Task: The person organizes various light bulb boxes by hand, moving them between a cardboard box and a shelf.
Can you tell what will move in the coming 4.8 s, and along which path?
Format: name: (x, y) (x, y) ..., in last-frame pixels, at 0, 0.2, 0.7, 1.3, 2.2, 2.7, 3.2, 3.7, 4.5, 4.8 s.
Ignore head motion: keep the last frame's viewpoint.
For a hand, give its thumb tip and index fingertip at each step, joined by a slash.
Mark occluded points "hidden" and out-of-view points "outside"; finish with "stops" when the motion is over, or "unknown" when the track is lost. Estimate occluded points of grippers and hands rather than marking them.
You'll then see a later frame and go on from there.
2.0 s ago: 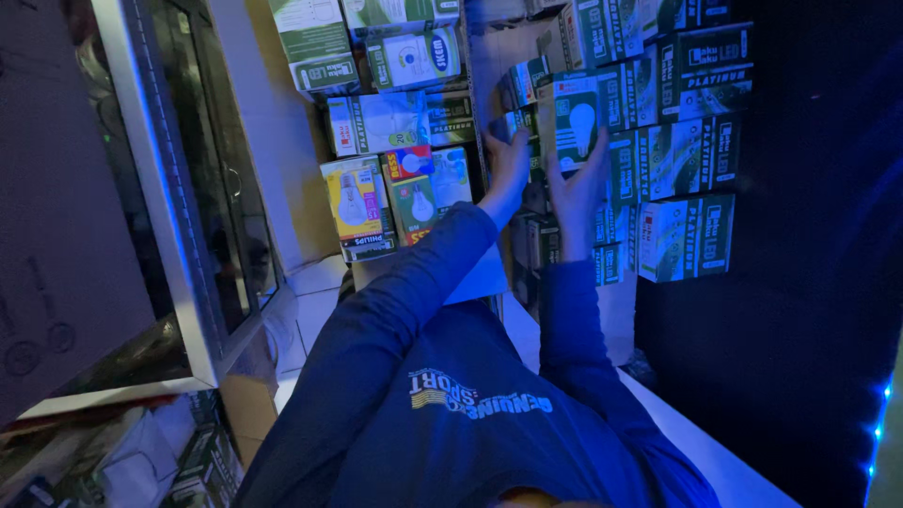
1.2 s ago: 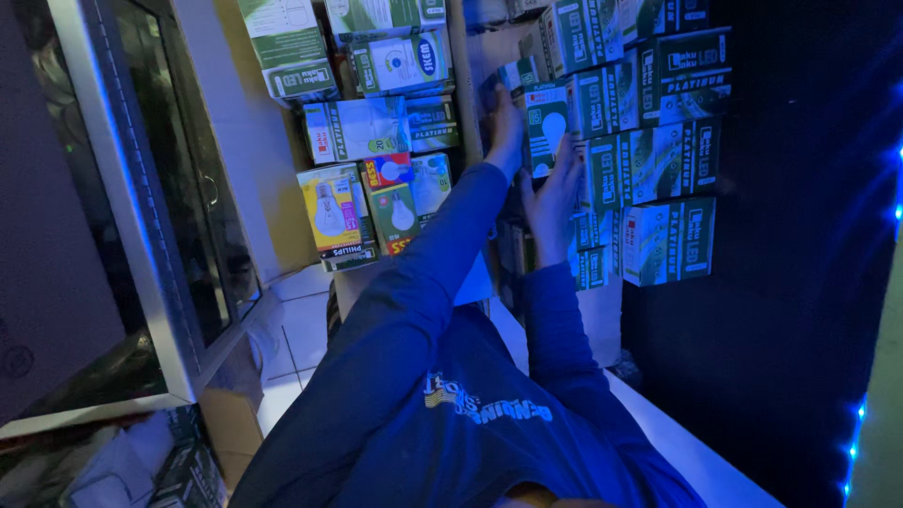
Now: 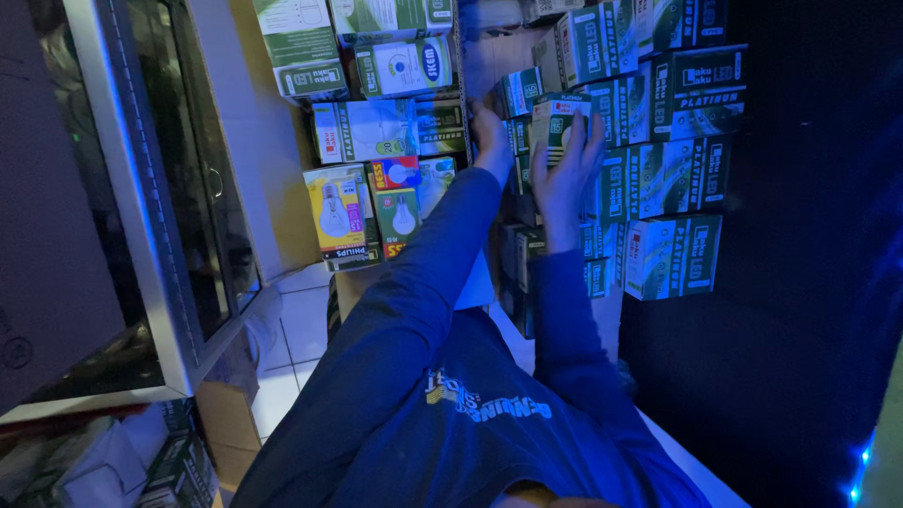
small green LED bulb box: (560, 133) (555, 140) (586, 135) (573, 142) (547, 42) (517, 52) (513, 53) (520, 48) stops
left hand: (466, 91)/(488, 100) (464, 86)/(481, 87) (487, 87)/(518, 90) (514, 94)/(538, 106) (496, 90)/(525, 103) (496, 87)/(505, 105) (494, 88)/(503, 97) (490, 92)/(508, 100) (508, 92)/(529, 106) (503, 95)/(534, 109)
right hand: (541, 145)/(579, 112) (544, 119)/(583, 78) (594, 122)/(638, 106) (561, 151)/(620, 111) (544, 74)/(602, 46) (509, 62)/(544, 16) (504, 66)/(537, 17) (525, 122)/(555, 89) (525, 168)/(555, 136) (522, 157)/(551, 123)

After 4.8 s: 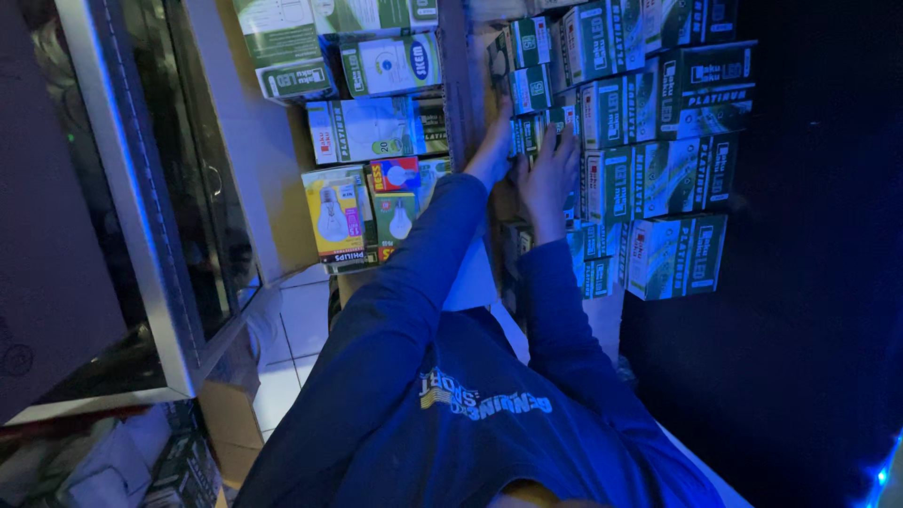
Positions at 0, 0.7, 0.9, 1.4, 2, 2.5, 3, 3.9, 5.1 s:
small green LED bulb box: (562, 124) (560, 123) (559, 129) (610, 131) (563, 146) (548, 147) (540, 149) (521, 143) (518, 136)
left hand: (505, 95)/(536, 109) (502, 91)/(507, 95) (501, 94)/(517, 102) (505, 83)/(506, 81) (497, 89)/(515, 99) (496, 95)/(492, 103) (514, 106)/(490, 98) (513, 131)/(501, 118) (520, 139)/(508, 116)
right hand: (523, 159)/(553, 124) (532, 142)/(560, 115) (533, 144)/(563, 116) (603, 148)/(658, 133) (572, 160)/(616, 133) (564, 161)/(595, 134) (545, 161)/(580, 134) (534, 150)/(558, 120) (546, 149)/(578, 109)

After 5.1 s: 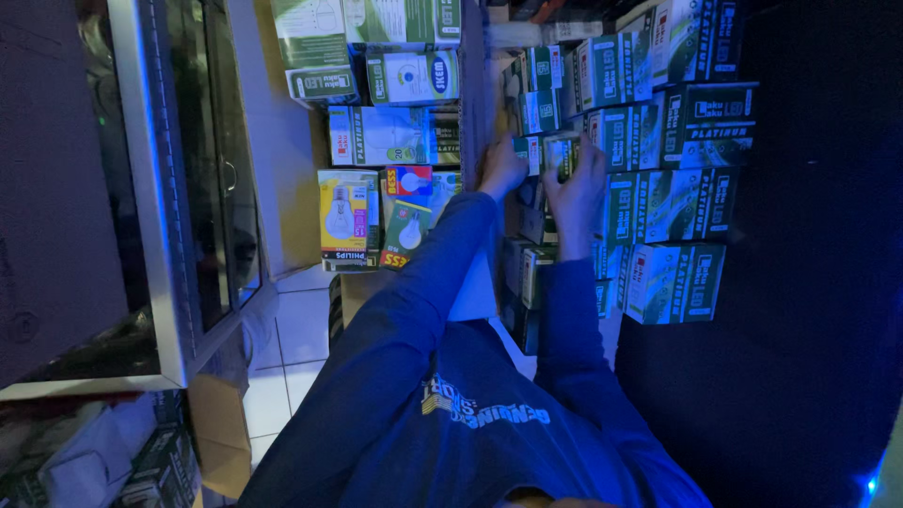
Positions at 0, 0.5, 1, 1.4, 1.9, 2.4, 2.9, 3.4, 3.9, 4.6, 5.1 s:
small green LED bulb box: (536, 69) (536, 69) (536, 69) (536, 69) (549, 66) (557, 71) (552, 64) stops
small green LED bulb box: (538, 111) (538, 111) (538, 111) (546, 107) stops
small green LED bulb box: (525, 154) (525, 152) (525, 153) hidden hidden hidden (563, 151) stops
small green and white SKEM bulb box: (562, 155) (593, 157) (611, 162) (553, 121) (520, 116) (518, 116) (515, 114) (513, 115) (514, 115) (513, 118) (520, 119)
left hand: (527, 157)/(517, 134) (528, 155)/(513, 122) (531, 157)/(505, 128) (515, 101)/(520, 100) (509, 107)/(513, 89) (508, 108)/(509, 87) (505, 108)/(505, 88) (503, 107)/(503, 89) (504, 109)/(503, 87) (505, 109)/(503, 88) (515, 113)/(502, 86)
right hand: (552, 167)/(585, 131) (586, 173)/(632, 138) (613, 179)/(663, 150) (549, 157)/(604, 132) (561, 101)/(578, 68) (545, 91)/(570, 61) (516, 164)/(544, 129) (514, 166)/(546, 132) (515, 173)/(552, 134) (534, 163)/(565, 131) (539, 185)/(564, 156)

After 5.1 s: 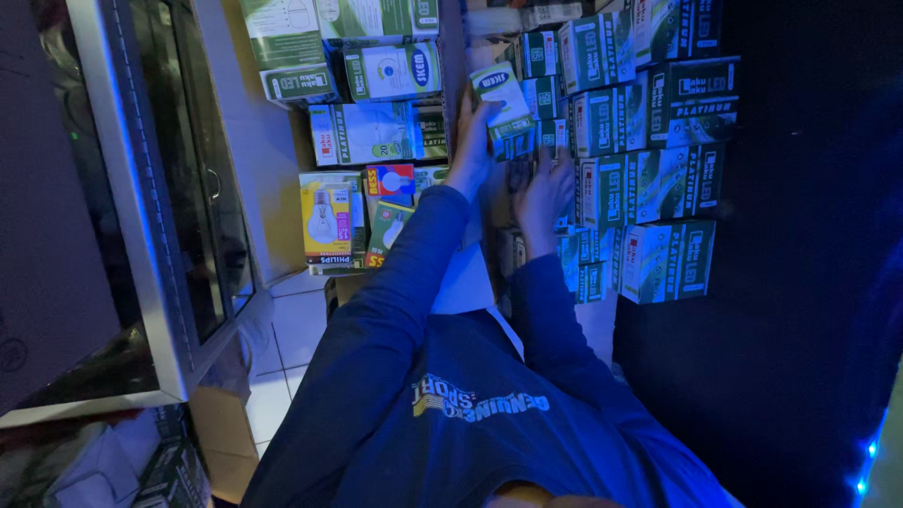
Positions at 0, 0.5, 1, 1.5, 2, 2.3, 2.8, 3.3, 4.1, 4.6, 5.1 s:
small green LED bulb box: (549, 135) hidden hidden hidden (524, 133) stops
small green and white SKEM bulb box: (502, 110) (504, 112) (547, 128) (508, 160) (485, 164) (485, 176) (494, 170) (494, 165) (493, 158) (484, 171) (484, 171)
left hand: (497, 105)/(482, 78) (498, 107)/(495, 79) (557, 137)/(512, 85) (427, 207)/(410, 144) (371, 208)/(355, 157) (369, 207)/(359, 157) (296, 177)/(275, 126) (324, 170)/(308, 122) (335, 152)/(325, 109) (333, 143)/(323, 99) (331, 135)/(321, 94)
right hand: (525, 176)/(549, 145) (543, 137)/(556, 109) (542, 181)/(575, 152) (486, 189)/(532, 175) (466, 174)/(503, 161) (463, 177)/(493, 163) (481, 173)/(494, 157) (480, 175)/(494, 151) (470, 160)/(491, 142) (368, 140)/(380, 105) (343, 156)/(341, 107)

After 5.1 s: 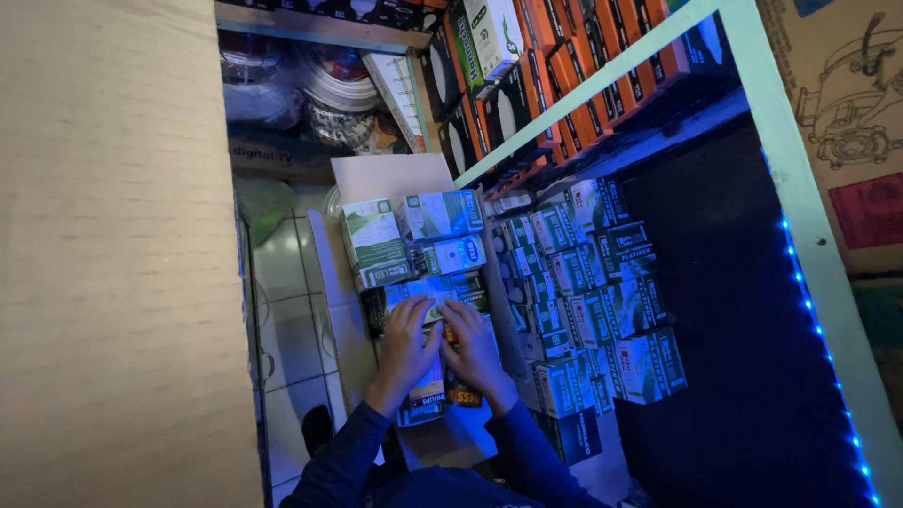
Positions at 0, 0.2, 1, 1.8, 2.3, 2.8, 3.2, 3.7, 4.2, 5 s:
yellow Philips bulb box: (425, 382) (425, 382) (425, 382) (425, 382) (425, 382) (425, 382) (425, 382) (425, 382) (412, 398) (427, 403)
green BESS bulb box: (461, 387) (461, 387) (461, 387) (461, 387) (461, 387) (461, 387) (461, 387) (444, 400) (441, 394) (459, 380)
left hand: (439, 326)/(431, 299) (438, 323)/(432, 297) (433, 328)/(427, 307) (423, 333)/(415, 315) (414, 333)/(403, 314) (407, 339)/(395, 322) (403, 335)/(397, 326) (398, 354)/(387, 338) (418, 368)/(379, 336) (391, 369)/(398, 342)
right hand: (441, 339)/(441, 305) (441, 338)/(441, 302) (440, 341)/(440, 312) (435, 351)/(436, 329) (432, 356)/(433, 336) (428, 363)/(428, 344) (427, 362)/(430, 343) (427, 386)/(439, 345) (429, 377)/(438, 339) (422, 450)/(421, 371)

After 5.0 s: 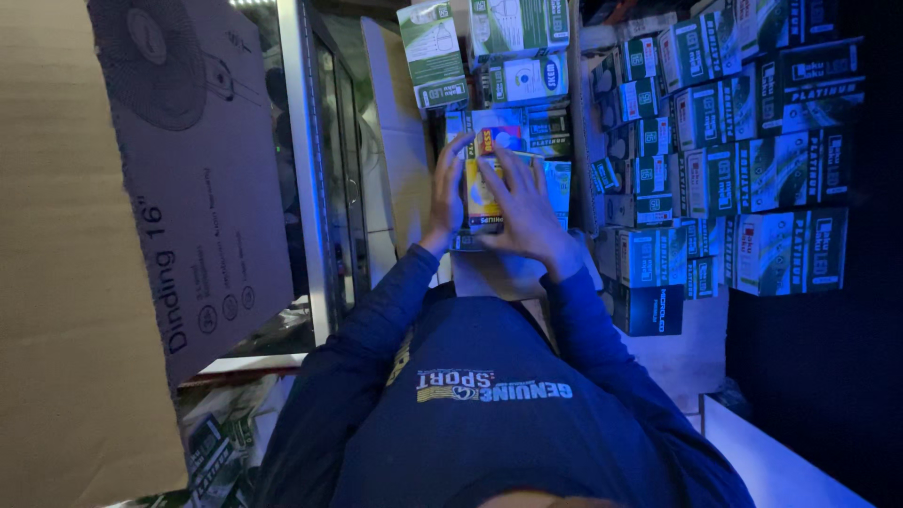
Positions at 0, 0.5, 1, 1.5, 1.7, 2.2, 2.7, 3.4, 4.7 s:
large green and white Platinum bulb box: (433, 54) (433, 54) (425, 43) (467, 46) (509, 85) (584, 121) (554, 145) (576, 162) (639, 183)
left hand: (457, 160)/(470, 137) (472, 103)/(400, 71) (455, 81)/(386, 58) (430, 115)/(419, 47) (460, 143)/(458, 70) (530, 201)/(497, 104) (500, 185)/(479, 110) (532, 189)/(528, 106) (597, 219)/(592, 133)
right hand: (479, 243)/(483, 159) (473, 219)/(488, 151) (490, 194)/(501, 139) (506, 167)/(549, 103) (515, 172)/(545, 109) (546, 182)/(561, 149) (597, 204)/(625, 142) (561, 218)/(571, 178) (599, 213)/(711, 190)

